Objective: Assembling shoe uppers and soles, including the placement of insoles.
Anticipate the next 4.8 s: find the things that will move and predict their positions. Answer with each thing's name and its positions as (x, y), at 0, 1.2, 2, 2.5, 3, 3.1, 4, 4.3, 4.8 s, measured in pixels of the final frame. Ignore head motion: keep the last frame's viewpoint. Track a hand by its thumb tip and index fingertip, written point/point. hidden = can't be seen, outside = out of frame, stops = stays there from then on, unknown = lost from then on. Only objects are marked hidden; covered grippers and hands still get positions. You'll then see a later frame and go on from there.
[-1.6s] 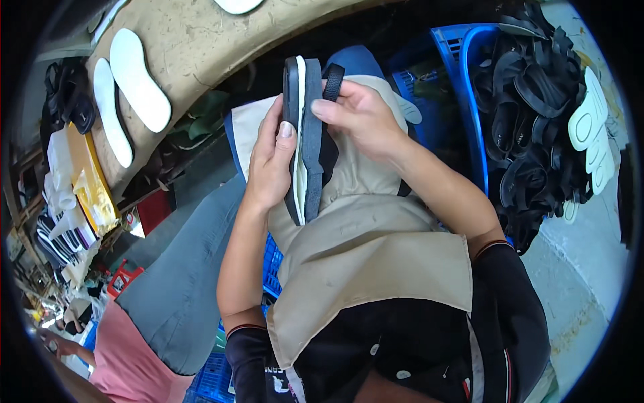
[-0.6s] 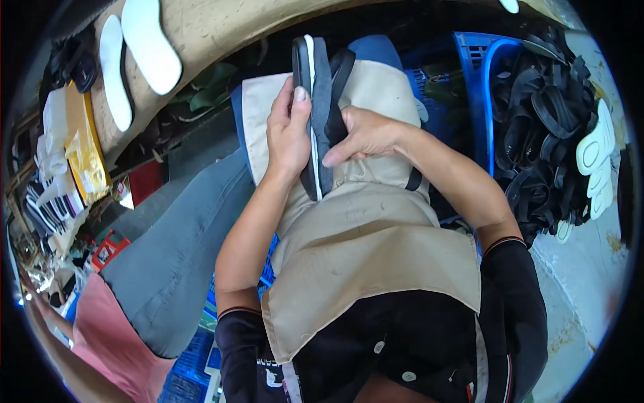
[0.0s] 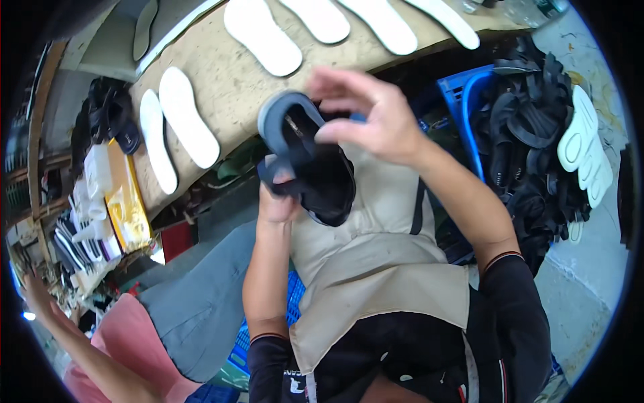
black strappy sandal with sole: (310, 161) (353, 168) (344, 170) (350, 157) (368, 170) (369, 170) (398, 179) (402, 179) (404, 185)
left hand: (289, 159)/(306, 140) (307, 127)/(323, 127) (299, 126)/(310, 125) (317, 104)/(325, 121) (350, 107)/(353, 140) (350, 112)/(352, 145) (374, 184)/(376, 179) (383, 179)/(386, 176) (381, 187)/(383, 169)
right hand: (335, 113)/(327, 83) (343, 105)/(352, 126) (318, 111)/(341, 138) (338, 106)/(338, 129) (365, 154)/(363, 148) (367, 153)/(364, 148) (408, 144)/(403, 147) (413, 157)/(402, 154) (406, 177)/(399, 170)

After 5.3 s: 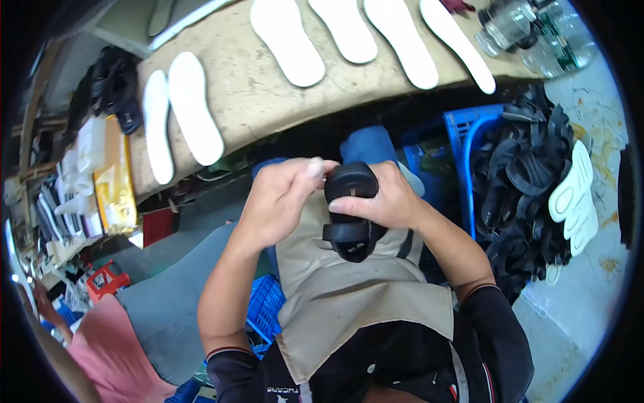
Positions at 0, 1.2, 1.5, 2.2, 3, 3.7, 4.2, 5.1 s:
black strappy sandal with sole: (353, 212) (368, 184) (347, 203) (339, 190) (337, 210) (327, 244) (329, 252) (365, 208)
left hand: (324, 173)/(333, 178) (310, 240)/(305, 230) (327, 171)/(324, 142) (311, 141)/(324, 145) (303, 171)/(312, 174) (262, 215)/(287, 211) (270, 224)/(302, 217) (327, 162)/(326, 164)
right hand: (343, 208)/(351, 195) (376, 135)/(371, 98) (342, 160)/(333, 135) (339, 135)/(347, 151) (312, 148)/(335, 171) (316, 200)/(335, 221) (326, 231)/(335, 236) (358, 191)/(351, 184)

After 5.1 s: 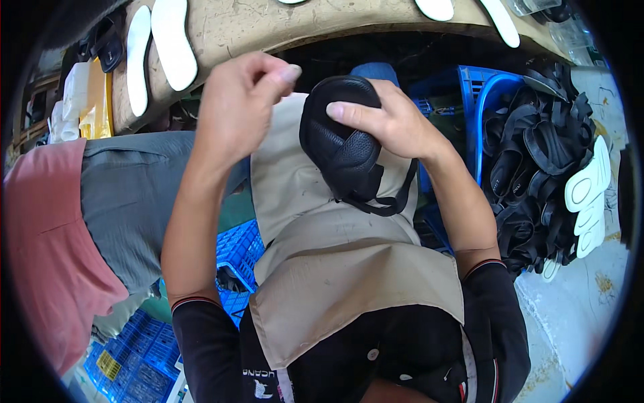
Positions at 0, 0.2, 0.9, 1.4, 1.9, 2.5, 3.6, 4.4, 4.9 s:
black strappy sandal with sole: (344, 139) (347, 141) (364, 146) (353, 155) (344, 156) (349, 146) (373, 149) (396, 155) (400, 162)
left hand: (297, 81)/(298, 85) (299, 88)/(302, 91) (318, 109)/(327, 97) (325, 93)/(330, 114) (329, 67)/(328, 105) (342, 72)/(328, 105) (348, 91)/(358, 100) (355, 154)/(360, 153) (365, 149)/(364, 160)
right hand: (334, 115)/(328, 110) (341, 113)/(339, 114) (366, 117)/(354, 119) (352, 129)/(345, 132) (354, 135)/(345, 135) (348, 114)/(341, 121) (382, 97)/(364, 98) (434, 107)/(407, 110) (440, 112)/(413, 115)

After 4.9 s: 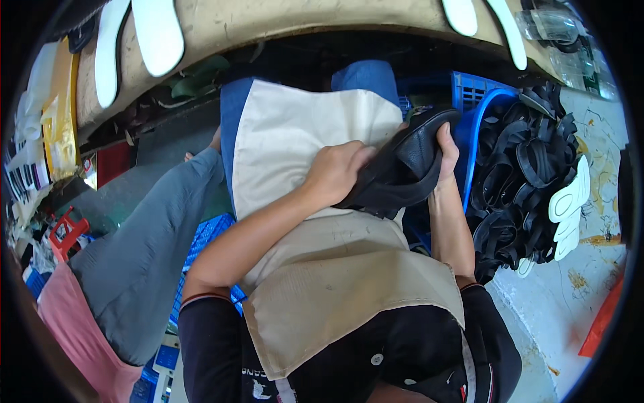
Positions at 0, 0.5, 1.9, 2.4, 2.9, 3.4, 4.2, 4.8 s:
black strappy sandal with sole: (401, 166) (393, 160) (371, 144) (345, 141) (314, 134) (322, 136) (363, 147) (359, 45)
left hand: (366, 152)/(362, 163) (372, 129)/(357, 149) (334, 92)/(349, 99) (331, 43)/(334, 65) (274, 62)/(286, 70) (257, 84)/(295, 84) (317, 94)/(333, 104) (237, 98)/(250, 81)
right hand: (443, 118)/(415, 119) (442, 110)/(416, 110) (383, 102)/(362, 105) (342, 96)/(333, 115) (347, 94)/(331, 86) (330, 82)/(324, 96) (377, 111)/(345, 92) (461, 60)/(419, 45)

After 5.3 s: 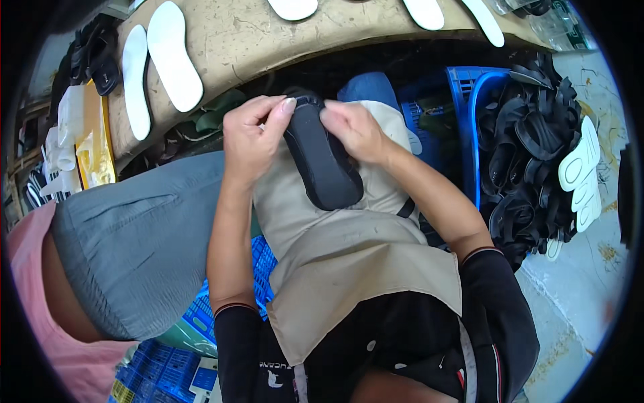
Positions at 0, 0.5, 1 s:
black strappy sandal with sole: (322, 153) (355, 142) (328, 120)
left hand: (286, 113)/(296, 104) (342, 140)/(335, 109) (311, 164)/(305, 137)
right hand: (325, 118)/(327, 130) (359, 99)/(354, 97) (339, 116)/(353, 79)

